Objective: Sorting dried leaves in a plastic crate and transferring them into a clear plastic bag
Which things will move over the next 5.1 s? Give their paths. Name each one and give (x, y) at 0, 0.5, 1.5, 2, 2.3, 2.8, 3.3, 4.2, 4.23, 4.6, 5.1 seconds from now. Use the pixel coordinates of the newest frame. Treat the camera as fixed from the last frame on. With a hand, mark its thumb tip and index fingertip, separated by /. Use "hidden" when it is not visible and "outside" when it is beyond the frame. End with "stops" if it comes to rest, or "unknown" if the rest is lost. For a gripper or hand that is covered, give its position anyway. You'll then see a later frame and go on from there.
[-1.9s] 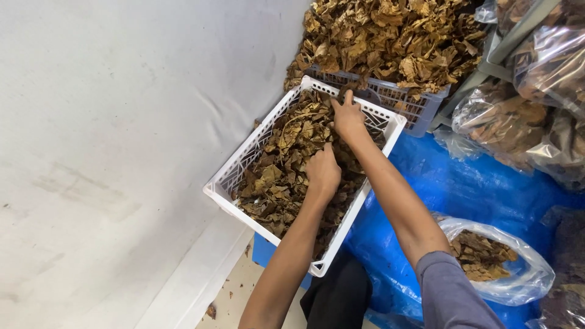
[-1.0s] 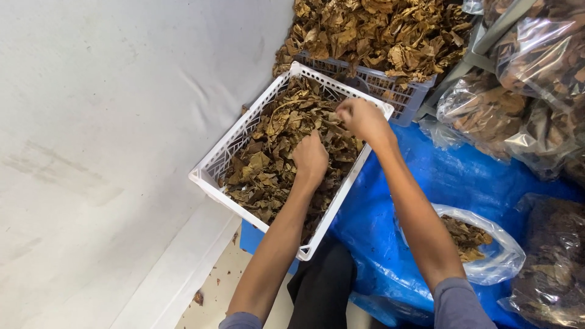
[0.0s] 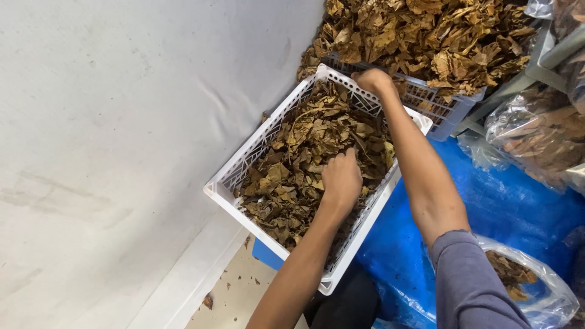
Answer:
left hand: (352, 167)/(350, 156) (356, 169)/(352, 157) (355, 167)/(350, 158) (334, 164)/(328, 149) (340, 157)/(328, 144) (343, 147)/(325, 146) (335, 139)/(326, 143) (330, 138)/(327, 140) (330, 138)/(328, 140) (315, 142)/(307, 144) (318, 143)/(307, 136)
right hand: (355, 73)/(365, 85) (363, 81)/(363, 81) (383, 73)/(376, 64) (364, 142)/(363, 123) (349, 134)/(364, 109) (350, 144)/(348, 134) (348, 139)/(352, 131) (359, 130)/(350, 132) (360, 129)/(352, 132) (330, 151)/(343, 133) (348, 139)/(355, 130)

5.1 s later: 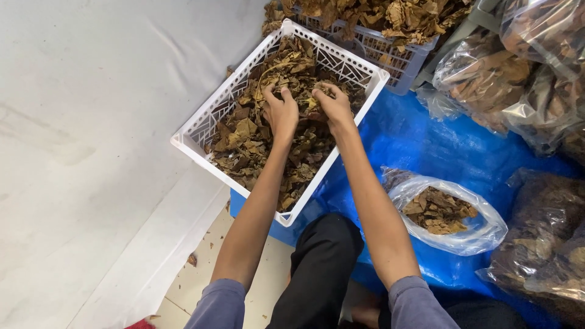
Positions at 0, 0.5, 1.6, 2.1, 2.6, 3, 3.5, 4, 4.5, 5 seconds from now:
open clear plastic bag of leaves: (444, 214) (444, 214) (444, 214) (444, 214) (444, 214) (444, 214) (433, 205) (435, 193) (437, 197) (435, 207)
handful of dried leaves: (306, 101) (310, 95) (391, 168) (431, 215) (436, 204) hidden hidden hidden hidden hidden
left hand: (282, 88)/(274, 84) (286, 71)/(294, 67) (381, 162)/(390, 158) (425, 192)/(428, 188) (420, 180)/(404, 183) (435, 193)/(430, 182) (406, 195)/(409, 174) (414, 184)/(411, 180) (429, 196)/(419, 182) (432, 208)/(427, 199)
right hand: (313, 88)/(321, 82) (325, 77)/(327, 78) (402, 155)/(403, 150) (451, 200)/(439, 199) (475, 205)/(461, 204) (465, 212)/(471, 199) (437, 224)/(456, 196) (446, 214)/(436, 179) (429, 209)/(446, 175) (436, 202)/(437, 181)

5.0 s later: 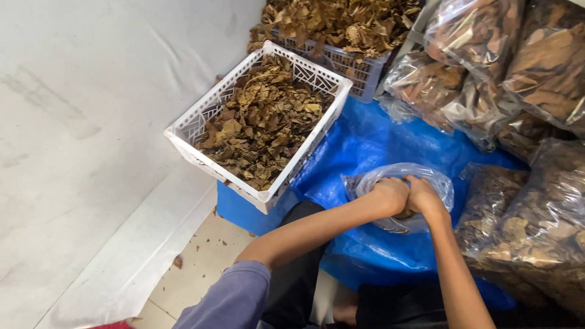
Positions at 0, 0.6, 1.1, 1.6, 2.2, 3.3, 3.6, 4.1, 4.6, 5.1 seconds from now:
left hand: (401, 199)/(396, 191) (319, 119)/(326, 111) (257, 96)/(258, 80) (261, 93)/(260, 83) (258, 95)/(257, 81) (255, 33)/(257, 37) (248, 33)/(248, 40) (251, 59)/(248, 35) (251, 77)/(254, 84) (249, 67)/(257, 75)
right hand: (404, 193)/(405, 176) (375, 166)/(383, 152) (282, 91)/(290, 84) (274, 81)/(279, 80) (262, 95)/(273, 80) (269, 106)/(266, 89) (270, 106)/(268, 89) (270, 102)/(269, 87) (272, 92)/(276, 80) (284, 71)/(304, 68)

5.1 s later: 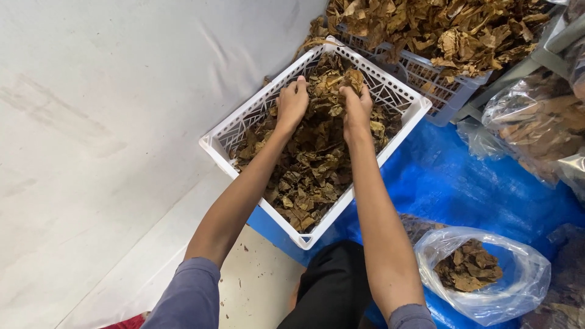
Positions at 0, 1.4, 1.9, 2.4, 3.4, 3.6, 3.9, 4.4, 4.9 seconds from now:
handful of dried leaves: hidden hidden hidden (322, 102) (319, 99) (327, 93) (332, 92) (341, 84) (334, 114)
left hand: (299, 77)/(306, 84) (300, 80)/(295, 78) (308, 93)/(298, 87) (316, 98)/(308, 99) (307, 95)/(301, 91) (314, 89)/(316, 81) (322, 79)/(322, 82) (313, 65)/(330, 75) (307, 99)/(316, 97)
right hand: (339, 84)/(361, 79) (339, 98)/(339, 82) (322, 104)/(343, 79) (329, 98)/(347, 84) (322, 84)/(334, 79) (316, 95)/(327, 78) (314, 94)/(324, 79) (331, 85)/(336, 74) (322, 109)/(346, 99)

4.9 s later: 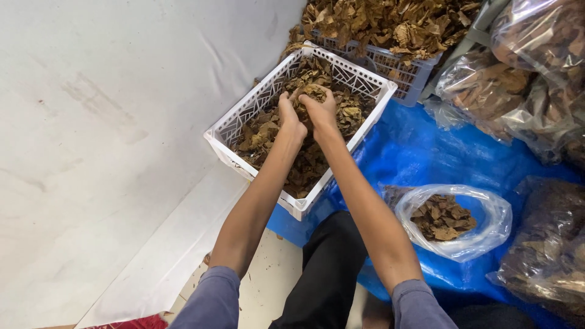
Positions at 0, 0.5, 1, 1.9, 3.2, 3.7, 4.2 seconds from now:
handful of dried leaves: (310, 98) (366, 124) (448, 221) (444, 219) (436, 214) hidden hidden
left hand: (287, 88)/(296, 88) (350, 95)/(353, 93) (428, 190)/(440, 193) (450, 193)/(425, 193) (415, 212)/(418, 195) (423, 218)/(421, 188) (420, 203)/(420, 199)
right hand: (299, 94)/(320, 86) (366, 106)/(392, 110) (465, 212)/(485, 227) (457, 204)/(468, 198) (448, 217)/(441, 208) (444, 217)/(455, 202) (459, 221)/(458, 198)

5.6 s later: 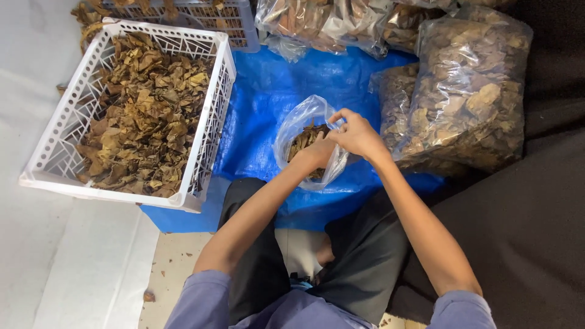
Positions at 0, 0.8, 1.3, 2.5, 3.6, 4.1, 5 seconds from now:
open clear plastic bag of leaves: (312, 143) (314, 146) (313, 149) (315, 155) stops
handful of dried leaves: hidden hidden hidden hidden (138, 99) (156, 92) (316, 147)
left hand: (334, 161)/(340, 149) (348, 153)/(353, 143) (342, 147)/(341, 150) (133, 105)/(124, 99) (96, 90)/(119, 89) (102, 66)/(127, 51) (311, 136)/(310, 133)
right hand: (336, 134)/(332, 125) (339, 137)/(336, 128) (333, 142)/(334, 131) (197, 123)/(192, 101) (140, 78)/(147, 68) (164, 98)/(173, 84) (321, 151)/(319, 133)

